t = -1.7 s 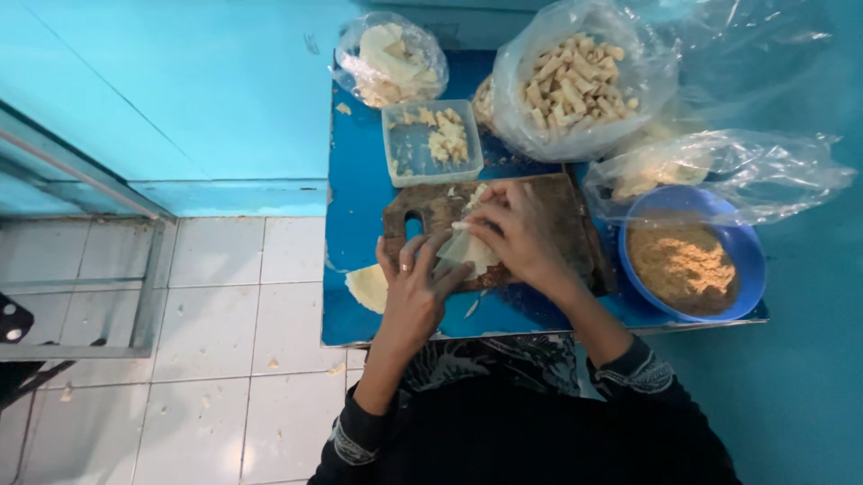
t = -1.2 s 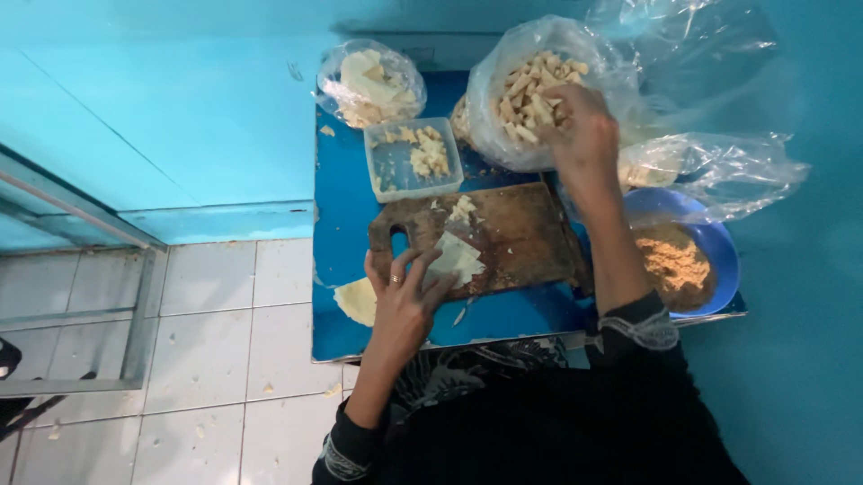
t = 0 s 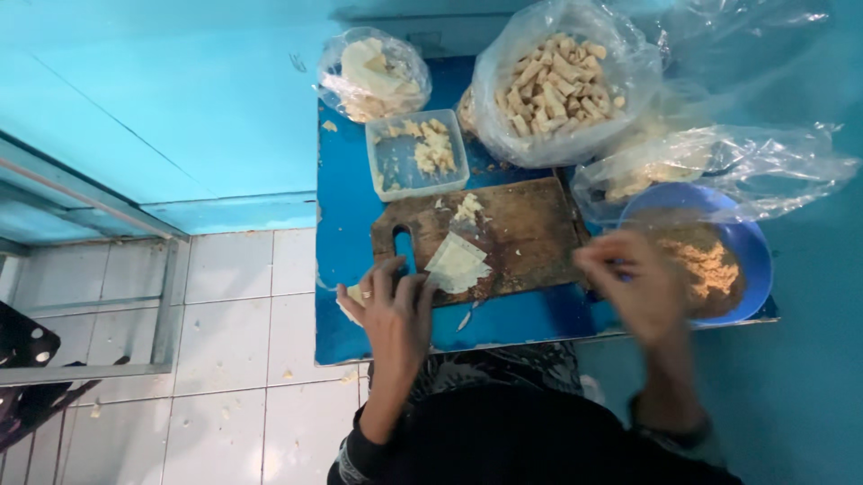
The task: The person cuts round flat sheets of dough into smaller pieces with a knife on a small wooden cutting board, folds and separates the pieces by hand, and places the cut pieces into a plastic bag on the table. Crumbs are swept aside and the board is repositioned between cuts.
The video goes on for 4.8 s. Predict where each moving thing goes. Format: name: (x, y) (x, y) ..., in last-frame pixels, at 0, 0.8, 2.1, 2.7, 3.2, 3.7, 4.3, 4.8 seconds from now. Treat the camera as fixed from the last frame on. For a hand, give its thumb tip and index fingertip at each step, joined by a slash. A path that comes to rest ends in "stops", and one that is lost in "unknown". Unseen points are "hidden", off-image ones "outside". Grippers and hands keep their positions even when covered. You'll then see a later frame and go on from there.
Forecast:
thin pale dough wrapper: (457, 264) (457, 264) (459, 260) (459, 259) (457, 255) (455, 251) (452, 250) (453, 243)
left hand: (430, 285)/(422, 282) (438, 287)/(432, 283) (444, 279)/(441, 267) (451, 280)/(446, 274) (440, 294)/(447, 277) (452, 278)/(447, 272) (448, 273)/(445, 267) (447, 263)/(445, 254)
right hand: (581, 262)/(592, 248) (685, 289)/(687, 262) (503, 277)/(489, 266) (490, 276)/(490, 265) (481, 274)/(475, 262) (470, 280)/(464, 267) (470, 267)/(469, 257) (463, 258)/(466, 247)

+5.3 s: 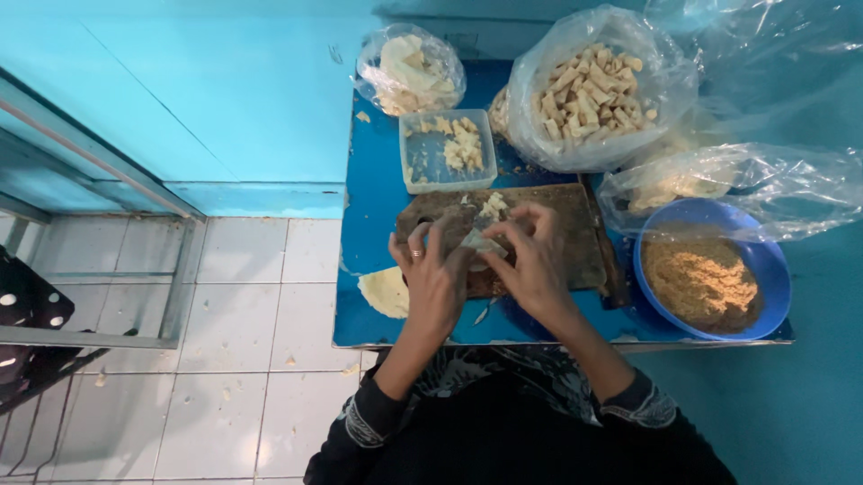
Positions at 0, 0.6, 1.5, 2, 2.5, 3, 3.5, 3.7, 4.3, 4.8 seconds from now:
thin pale dough wrapper: hidden (473, 256) (489, 249) (487, 267) (476, 270) (475, 267) (477, 267) (472, 266) (472, 260) (470, 257)
left hand: (464, 259)/(466, 250) (460, 264)/(449, 249) (474, 245)/(472, 230) (475, 267)/(473, 259) (445, 277)/(446, 266) (446, 280)/(451, 260) (467, 276)/(465, 255) (464, 275)/(461, 262) stops
right hand: (483, 253)/(491, 246) (475, 208)/(489, 203) (671, 168)/(697, 118) (667, 303)/(656, 267) (627, 258)/(638, 238) (503, 272)/(491, 247) (497, 273)/(499, 261) (496, 271)/(496, 258) (484, 290)/(487, 271) (477, 265)/(485, 255)

